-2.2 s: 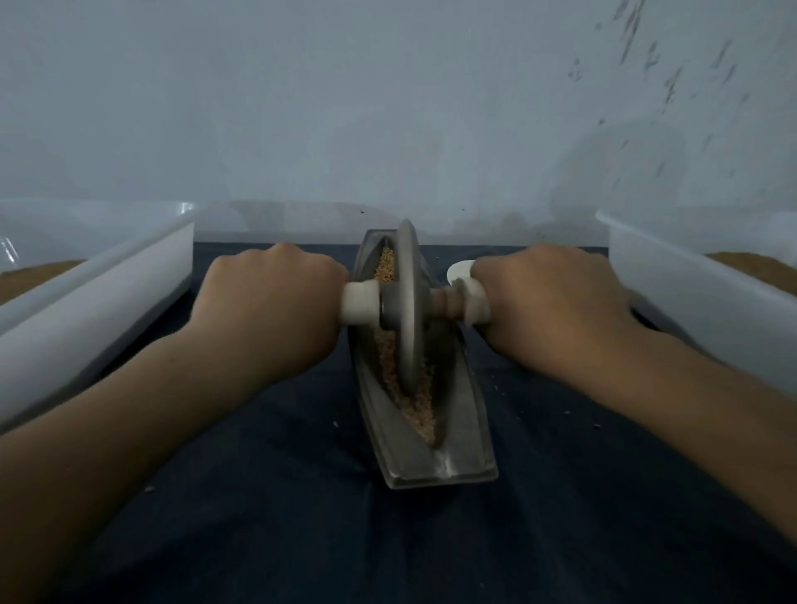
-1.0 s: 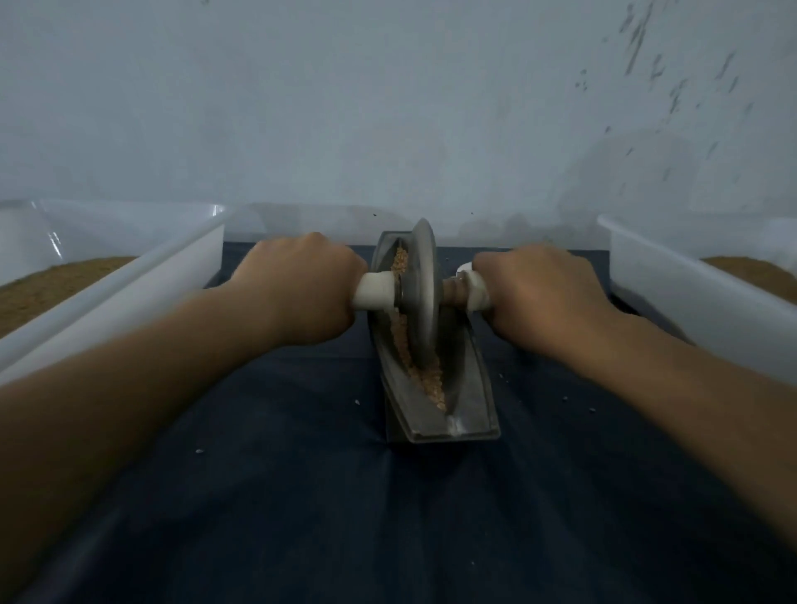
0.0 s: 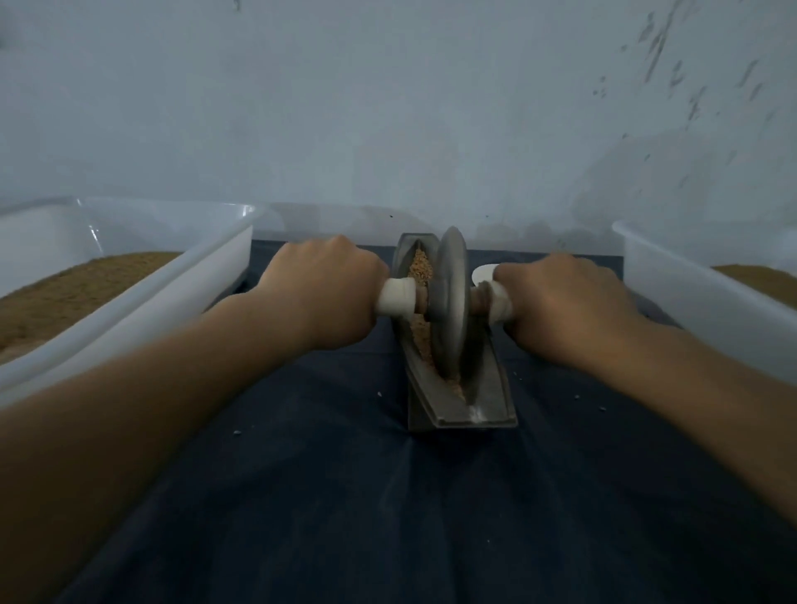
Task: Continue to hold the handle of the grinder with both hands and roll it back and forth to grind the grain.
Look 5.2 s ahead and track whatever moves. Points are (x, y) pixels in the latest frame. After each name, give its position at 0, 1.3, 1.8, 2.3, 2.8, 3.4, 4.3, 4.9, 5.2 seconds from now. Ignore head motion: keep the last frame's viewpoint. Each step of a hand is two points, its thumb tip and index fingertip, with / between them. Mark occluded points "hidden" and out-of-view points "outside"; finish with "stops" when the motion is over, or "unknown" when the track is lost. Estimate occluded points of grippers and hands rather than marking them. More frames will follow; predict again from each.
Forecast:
metal grinding wheel with wooden handles: (451, 301) (430, 261) (451, 303) (434, 286) (429, 267) (449, 299) (437, 268) (456, 305) (431, 258)
left hand: (367, 302)/(371, 293) (363, 268)/(362, 262) (362, 310)/(361, 301) (370, 301)/(365, 291) (370, 274)/(361, 275) (364, 294)/(358, 294) (371, 267)/(364, 262) (361, 300)/(357, 295) (372, 262)/(366, 257)
right hand: (515, 304)/(514, 299) (480, 268)/(483, 262) (529, 322)/(531, 310) (499, 285)/(495, 278) (483, 272)/(490, 272) (516, 321)/(525, 314) (479, 278)/(490, 280) (522, 321)/(531, 310) (474, 268)/(486, 262)

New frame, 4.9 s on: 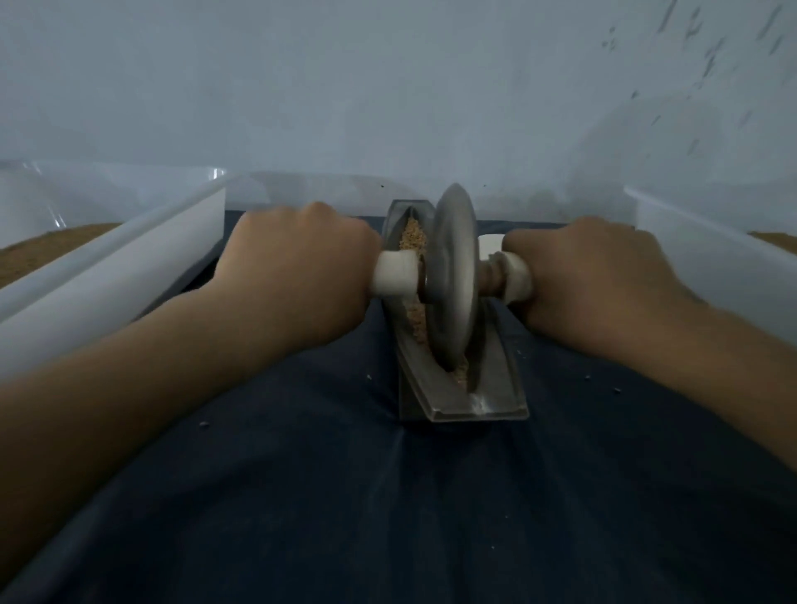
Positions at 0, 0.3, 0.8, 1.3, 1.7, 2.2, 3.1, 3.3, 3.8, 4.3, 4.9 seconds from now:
metal grinding wheel with wooden handles: (453, 276) (424, 226) (448, 274) (428, 241) (432, 259) (432, 268) (436, 262) (456, 272) (425, 234) (449, 269) (422, 243)
left hand: (345, 273)/(340, 267) (359, 231)/(353, 225) (354, 273)/(348, 267) (356, 237)/(354, 234) (364, 269)/(358, 257) (359, 278)/(350, 274) (352, 265)/(351, 261) (361, 285)/(363, 266) (366, 247)/(364, 236) (365, 259)/(367, 249) (359, 250)/(362, 239)
right hand: (526, 294)/(538, 282) (472, 237)/(485, 230) (523, 291)/(536, 280) (481, 246)/(489, 237) (501, 269)/(511, 267) (507, 267)/(512, 258) (490, 266)/(499, 258) (514, 296)/(531, 286) (475, 242)/(487, 232) (521, 292)/(536, 286) (481, 253)/(491, 243)

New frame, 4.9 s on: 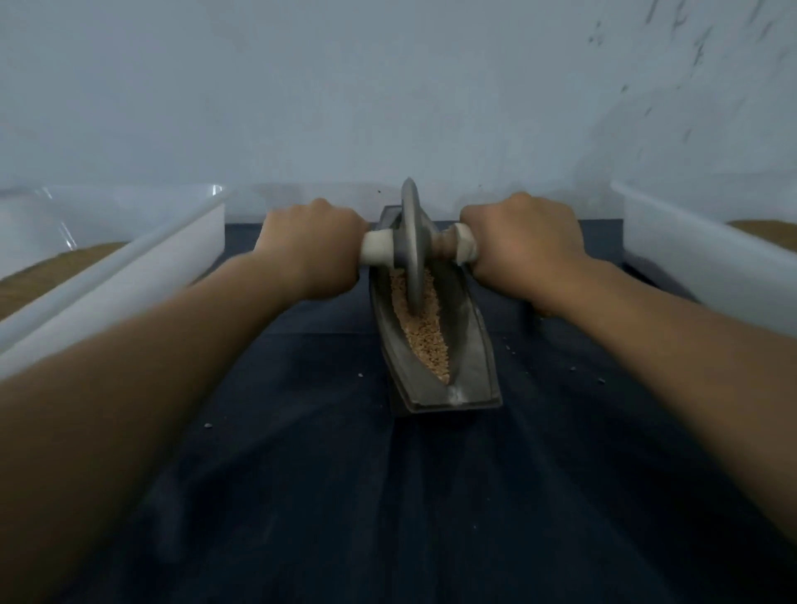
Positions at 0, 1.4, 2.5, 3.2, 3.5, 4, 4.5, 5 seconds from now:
metal grinding wheel with wooden handles: (412, 247) (439, 279) (422, 267) (424, 272) (420, 261) (415, 262) (421, 263) (414, 257)
left hand: (352, 256)/(356, 246) (346, 277)/(347, 270) (350, 281)/(346, 271) (348, 285)/(352, 274) (354, 279)/(351, 269) (351, 279)/(352, 268) (355, 278)/(348, 267) (349, 272)/(347, 263)
right hand: (470, 253)/(479, 244) (520, 289)/(524, 286) (496, 271)/(502, 263) (502, 268)/(502, 256) (490, 263)/(498, 255) (482, 258)/(488, 245) (492, 258)/(497, 250) (477, 250)/(490, 238)

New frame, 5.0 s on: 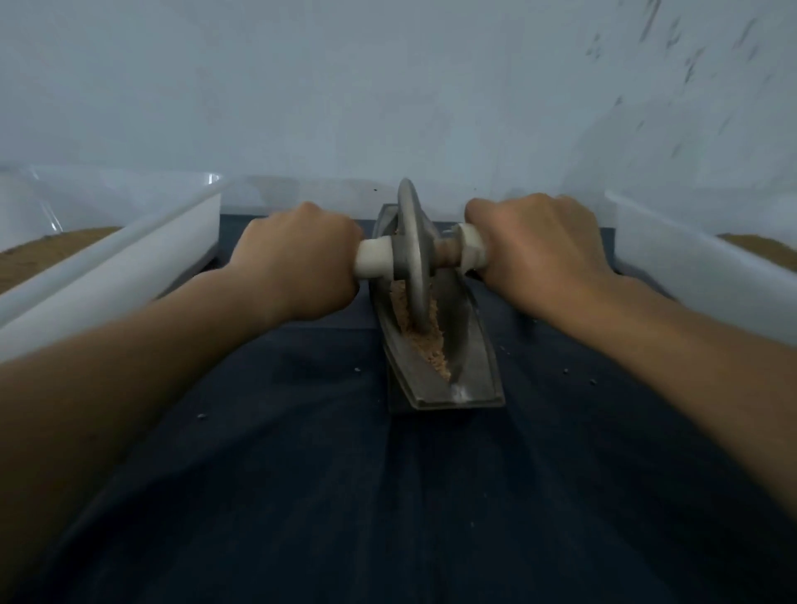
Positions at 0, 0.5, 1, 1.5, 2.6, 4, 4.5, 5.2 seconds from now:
metal grinding wheel with wooden handles: (413, 255) (439, 273) (420, 269) (408, 230) (417, 226) (427, 282) (410, 233) (435, 283)
left hand: (347, 267)/(346, 259) (345, 288)/(342, 280) (351, 290)/(350, 275) (355, 253)/(351, 241) (354, 238)/(355, 227) (347, 295)/(349, 283) (345, 252)/(341, 237) (335, 300)/(331, 282)
right hand: (476, 251)/(490, 240) (538, 276)/(533, 259) (504, 268)/(503, 257) (473, 229)/(474, 221) (469, 236)/(471, 229) (507, 275)/(505, 266) (467, 235)/(472, 228) (523, 293)/(523, 285)

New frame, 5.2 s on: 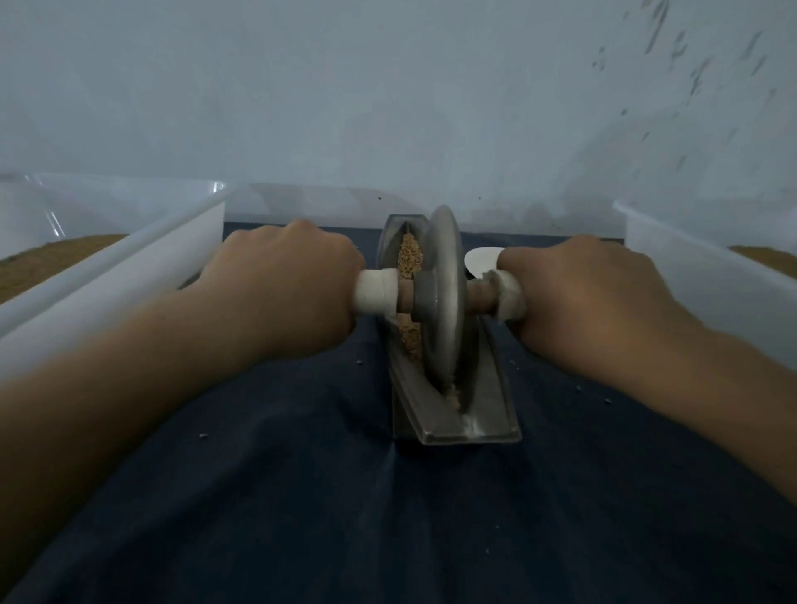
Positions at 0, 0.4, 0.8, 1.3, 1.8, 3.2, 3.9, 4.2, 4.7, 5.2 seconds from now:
metal grinding wheel with wooden handles: (442, 295) (424, 233) (451, 295) (417, 228) (453, 297) (411, 256) (432, 247) (432, 291) (417, 247) (424, 278)
left hand: (339, 312)/(335, 293) (347, 240)/(347, 229) (338, 298)/(338, 289) (344, 244)/(346, 231) (343, 296)/(341, 289) (352, 266)/(351, 261) (360, 238)/(360, 232) (347, 303)/(343, 291) (358, 256)/(353, 251) (353, 289)/(347, 278)
right hand: (532, 306)/(533, 298) (479, 243)/(478, 238) (533, 312)/(542, 309) (479, 237)/(481, 232) (535, 315)/(536, 305) (476, 253)/(474, 246) (475, 263)/(487, 265) (519, 296)/(521, 288) (475, 251)/(477, 243) (503, 285)/(512, 282)

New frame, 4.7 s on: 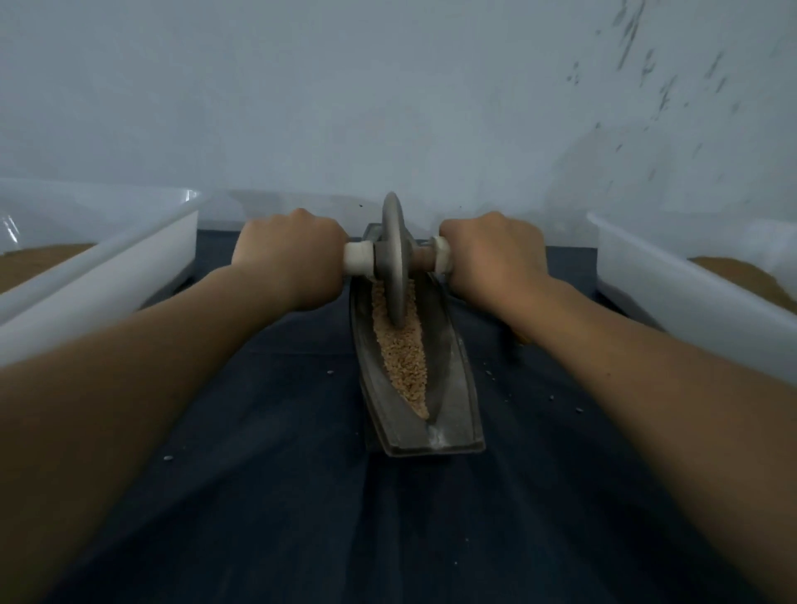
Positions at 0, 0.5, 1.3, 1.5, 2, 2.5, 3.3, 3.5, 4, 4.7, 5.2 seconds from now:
metal grinding wheel with wooden handles: (395, 258) (401, 289) (410, 289) (395, 253) (421, 308) (405, 282) (394, 288) (411, 305) (399, 276) (401, 259) (402, 282)
left hand: (335, 267)/(330, 261) (329, 301)/(323, 290) (334, 289)/(330, 277) (338, 258)/(335, 252) (314, 304)/(308, 296) (321, 274)/(321, 271) (316, 293)/(311, 293) (312, 309)/(305, 303) (326, 277)/(323, 274) (337, 253)/(334, 247) (330, 275)/(324, 272)
right hand: (453, 262)/(454, 254) (479, 297)/(487, 294) (479, 311)/(479, 305) (450, 260)/(451, 252) (504, 320)/(521, 310) (467, 283)/(476, 280) (466, 280)/(466, 276) (495, 317)/(501, 307) (458, 275)/(466, 274) (446, 266)/(455, 263) (468, 280)/(476, 278)

